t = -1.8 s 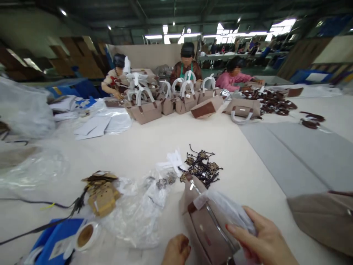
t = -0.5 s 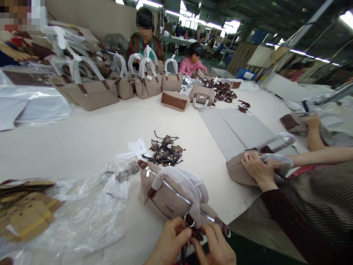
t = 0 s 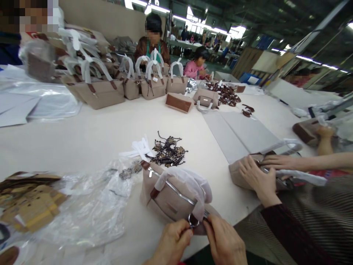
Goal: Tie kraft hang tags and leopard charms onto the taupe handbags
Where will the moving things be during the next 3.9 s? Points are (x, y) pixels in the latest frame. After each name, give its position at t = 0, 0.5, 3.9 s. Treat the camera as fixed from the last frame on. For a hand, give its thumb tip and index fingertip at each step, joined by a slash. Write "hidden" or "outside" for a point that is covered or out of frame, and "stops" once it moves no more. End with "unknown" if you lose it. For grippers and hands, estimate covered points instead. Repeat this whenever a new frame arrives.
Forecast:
leopard charm with black cord: (203, 226) (210, 217) (175, 229)
left hand: (191, 231)/(190, 241) (185, 228)/(185, 236) outside/(89, 264)
right hand: (210, 223)/(208, 223) (208, 218)/(208, 206) (137, 243)/(131, 246)

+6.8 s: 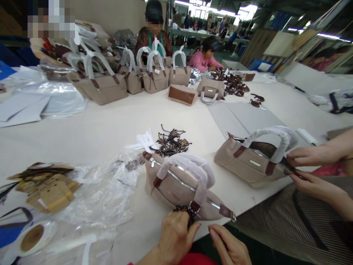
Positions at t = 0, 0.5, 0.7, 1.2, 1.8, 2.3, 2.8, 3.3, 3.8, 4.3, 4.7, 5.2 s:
leopard charm with black cord: (183, 212) (187, 216) (185, 213) (185, 210) (186, 217) (186, 219) (188, 221) (188, 220) (185, 226) stops
left hand: (194, 222)/(189, 225) (187, 221)/(189, 228) (187, 222)/(190, 233) (192, 218)/(192, 224) (189, 228)/(193, 235) (189, 231)/(191, 230) (186, 225)/(189, 225) (182, 218)/(185, 209) (187, 208)/(185, 216) (176, 198)/(175, 207) (180, 207)/(184, 210) (185, 212)/(191, 217)
right hand: (211, 235)/(207, 232) (211, 235)/(206, 235) (209, 235)/(204, 235) (211, 239)/(207, 238) (210, 237)/(205, 236) (209, 235)/(205, 233) (203, 230)/(199, 230) (202, 227)/(198, 229) (197, 224)/(193, 225) (206, 239)/(201, 237) (205, 229)/(199, 221) (203, 216)/(197, 208)

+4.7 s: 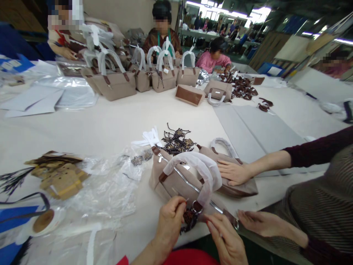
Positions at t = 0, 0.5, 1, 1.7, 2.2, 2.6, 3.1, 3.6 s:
left hand: (185, 204)/(188, 207) (188, 209)/(194, 215) (186, 210)/(191, 215) (192, 213)/(194, 214) (192, 215)/(193, 216) (183, 210)/(186, 203) (199, 214)/(204, 220) (197, 212)/(200, 216)
right hand: (209, 226)/(202, 219) (207, 214)/(200, 206) (206, 216)/(198, 211) (204, 220)/(198, 213) (200, 217)/(193, 214) (206, 219)/(200, 214) (211, 217)/(205, 214) (229, 220)/(224, 211)

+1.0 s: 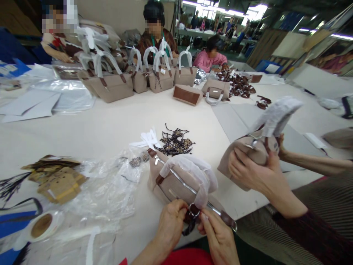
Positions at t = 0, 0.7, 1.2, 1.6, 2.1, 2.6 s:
left hand: (184, 211)/(190, 216) (190, 214)/(192, 215) (190, 216)/(192, 216) (181, 211)/(184, 204) (197, 215)/(202, 221) (195, 213)/(198, 216)
right hand: (204, 217)/(196, 211) (202, 221)/(197, 213) (198, 218)/(191, 214) (204, 219)/(198, 215) (209, 218)/(203, 214) (226, 220)/(221, 211)

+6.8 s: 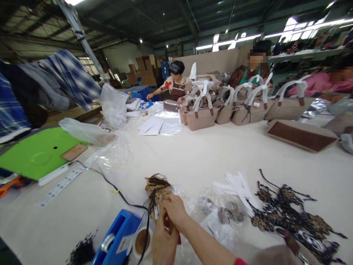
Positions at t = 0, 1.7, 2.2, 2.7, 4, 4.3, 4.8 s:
taupe handbag with wrapped handles: (287, 255) outside outside outside hidden outside outside
left hand: (174, 222)/(168, 213) outside outside outside unknown

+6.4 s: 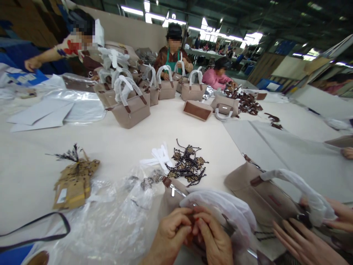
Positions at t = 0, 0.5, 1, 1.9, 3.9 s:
taupe handbag with wrapped handles: (212, 217) (212, 217) (212, 217) (212, 217) (186, 98)
kraft hang tag: (191, 230) (192, 227) (189, 224) (186, 219) hidden
left hand: (189, 228)/(193, 236) (189, 228)/(192, 236) (184, 224)/(189, 232) (183, 226)/(188, 234) unknown
right hand: (199, 222)/(194, 219) (195, 219)/(190, 217) (197, 218)/(193, 218) (191, 221)/(187, 227) (187, 83)/(189, 83)

